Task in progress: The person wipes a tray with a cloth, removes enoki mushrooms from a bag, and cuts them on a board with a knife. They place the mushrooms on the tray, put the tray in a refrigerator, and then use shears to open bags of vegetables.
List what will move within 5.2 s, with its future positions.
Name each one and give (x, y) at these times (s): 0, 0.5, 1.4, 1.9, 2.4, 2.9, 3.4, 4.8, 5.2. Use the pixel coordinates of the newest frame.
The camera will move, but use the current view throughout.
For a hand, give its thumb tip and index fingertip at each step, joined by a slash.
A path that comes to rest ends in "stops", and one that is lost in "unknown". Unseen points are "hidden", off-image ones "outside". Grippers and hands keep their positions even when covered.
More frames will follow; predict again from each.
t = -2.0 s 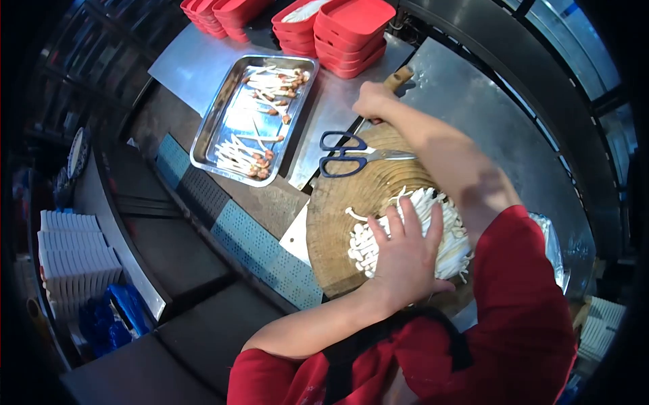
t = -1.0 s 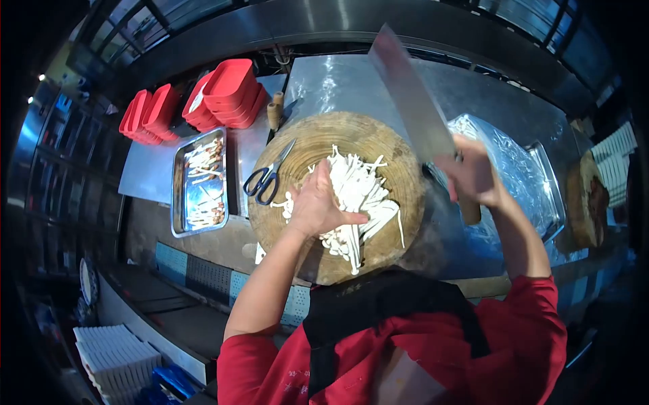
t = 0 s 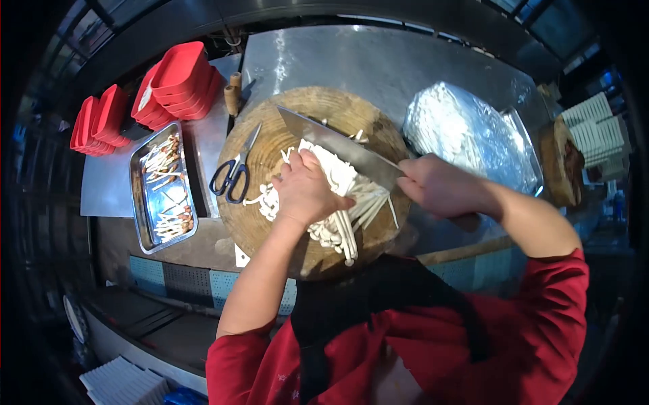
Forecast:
cleaver with wooden handle: (350, 152) (354, 164) (333, 112) stops
bunch of white mushrooms: (327, 194) (327, 194) (318, 201) (322, 196) (313, 188) (314, 178) (560, 135) (500, 140) (501, 140)
left hand: (348, 204)/(302, 152) (346, 203)/(303, 154) (350, 204)/(310, 147) (348, 211)/(306, 141) (314, 177)/(303, 163) (314, 166)/(312, 144) (584, 140)/(576, 131) (515, 137)/(511, 128) (516, 125)/(516, 107)
right hand: (402, 184)/(412, 189) (404, 200)/(398, 201) (405, 180)/(412, 173) (345, 231)/(360, 216) (318, 194)/(319, 181) (360, 190)/(360, 154) (586, 157)/(582, 143) (518, 155)/(519, 145) (511, 155)/(514, 141)

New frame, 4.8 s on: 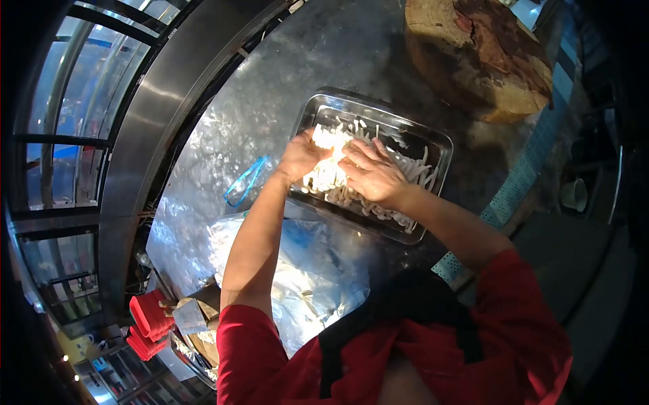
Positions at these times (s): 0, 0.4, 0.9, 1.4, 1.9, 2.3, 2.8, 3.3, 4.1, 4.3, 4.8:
bunch of white mushrooms: hidden hidden hidden hidden hidden hidden (288, 284) (289, 289) (270, 311) (244, 321) (254, 333)
blue plastic bag of mushrooms: (299, 278) (299, 278) (279, 274) (266, 271) (278, 257) (282, 264) (281, 271) (284, 280) stops
left hand: (335, 151)/(329, 134) (312, 147)/(295, 116) (326, 342)/(325, 339) (252, 328)/(208, 320) (278, 298)/(269, 284) (308, 304)/(302, 298) (309, 293)/(310, 289) (297, 280)/(303, 274) (261, 295)/(273, 279) (240, 312)/(253, 292) (277, 322)/(264, 302)
right hand: (352, 183)/(345, 165) (347, 186)/(339, 158) (318, 322)/(321, 318) (328, 275)/(331, 266) (307, 290)/(284, 247) (311, 290)/(282, 251) (308, 277)/(291, 248) (310, 290)/(290, 257) (282, 318)/(277, 284) (269, 332)/(251, 294) (264, 326)/(251, 299)

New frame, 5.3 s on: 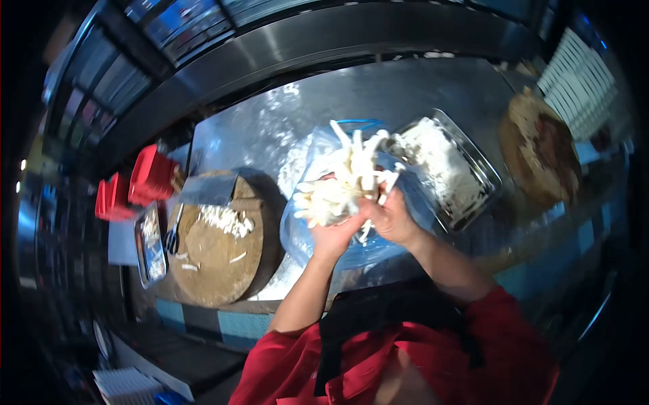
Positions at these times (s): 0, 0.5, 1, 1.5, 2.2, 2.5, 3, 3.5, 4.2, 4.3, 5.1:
bunch of white mushrooms: (345, 182) (482, 157) (466, 183) (472, 179) (472, 180) (472, 180) (472, 180) (472, 180) hidden hidden hidden
left hand: (367, 210)/(345, 183) (489, 175)/(487, 159) (454, 160)/(449, 147) (463, 172)/(462, 156) (460, 170)/(457, 152) (441, 185)/(459, 179) (463, 177)/(465, 160) (478, 216)/(483, 173) (455, 239)/(447, 233) (441, 239)/(430, 230) (437, 259)/(433, 242)
right hand: (357, 201)/(356, 169) (495, 159)/(485, 151) (472, 199)/(472, 206) (475, 194)/(485, 187) (498, 158)/(497, 152) (466, 146)/(462, 141) (497, 186)/(498, 183) (509, 183)/(511, 183) (485, 215)/(490, 210) (495, 204)/(498, 201) (519, 227)/(519, 222)

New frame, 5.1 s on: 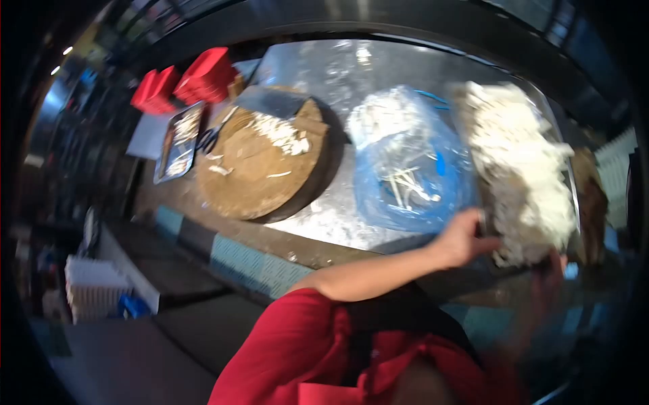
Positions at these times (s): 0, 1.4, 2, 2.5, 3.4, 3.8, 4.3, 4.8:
rectangular steel tray: (517, 172) (98, 224) (94, 168) (92, 165) (92, 163) (94, 165) (97, 164) (87, 152)
left hand: (490, 243)/(493, 226) (95, 247)/(97, 236) (86, 182)/(90, 174) (85, 178)/(90, 171) (82, 181)/(88, 172) (83, 184)/(85, 175) (85, 184)/(88, 173) (100, 177)/(103, 173)
right hand: (552, 252)/(552, 247) (78, 214)/(76, 209) (84, 164)/(85, 164) (80, 158)/(79, 158) (80, 166)/(79, 163) (79, 151)/(79, 148) (99, 153)/(100, 155) (89, 149)/(91, 150)

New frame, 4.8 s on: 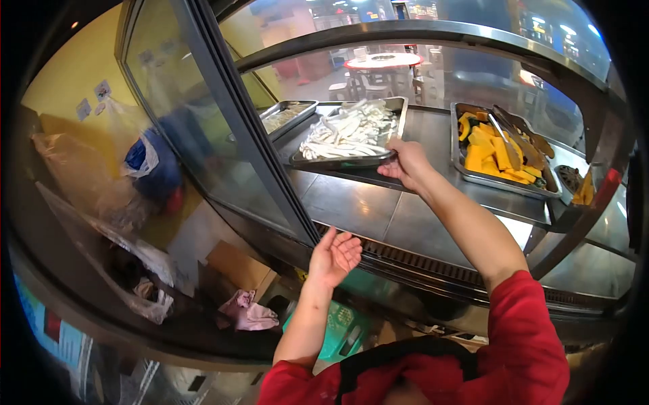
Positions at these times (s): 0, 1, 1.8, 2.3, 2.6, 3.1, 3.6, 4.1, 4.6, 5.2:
left hand: (330, 228)/(348, 236) (441, 367)/(438, 373) unknown
right hand: (387, 144)/(382, 149) (475, 322)/(476, 325) unknown

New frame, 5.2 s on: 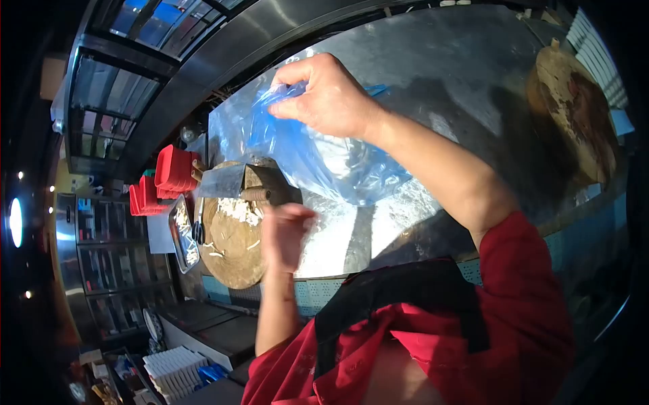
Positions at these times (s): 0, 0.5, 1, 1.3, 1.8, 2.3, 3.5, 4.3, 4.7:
blue plastic bag of mushrooms: (330, 154) (346, 146) (336, 152) (349, 159) (351, 170) (350, 177) (352, 209) (348, 208) (346, 210)
thin blue plastic tie strip: (375, 90) (375, 90) (375, 90) (375, 90) (347, 97) (429, 196) (292, 195) (331, 267) (329, 276)
left hand: (274, 211)/(314, 211) (318, 140)/(340, 124) (334, 163)/(360, 160) (350, 187)/(391, 163) (346, 209)/(361, 201) (353, 204)/(368, 191) (315, 232)/(311, 212) (320, 242)/(326, 253) (322, 250)/(326, 255)
right hand: (277, 115)/(277, 107) (417, 178)/(414, 159) (385, 160)/(371, 145) (389, 192)/(373, 203) (352, 97)/(352, 94) (432, 183)/(438, 176) (311, 206)/(308, 205) (343, 244)/(333, 243) (331, 267)/(325, 269)

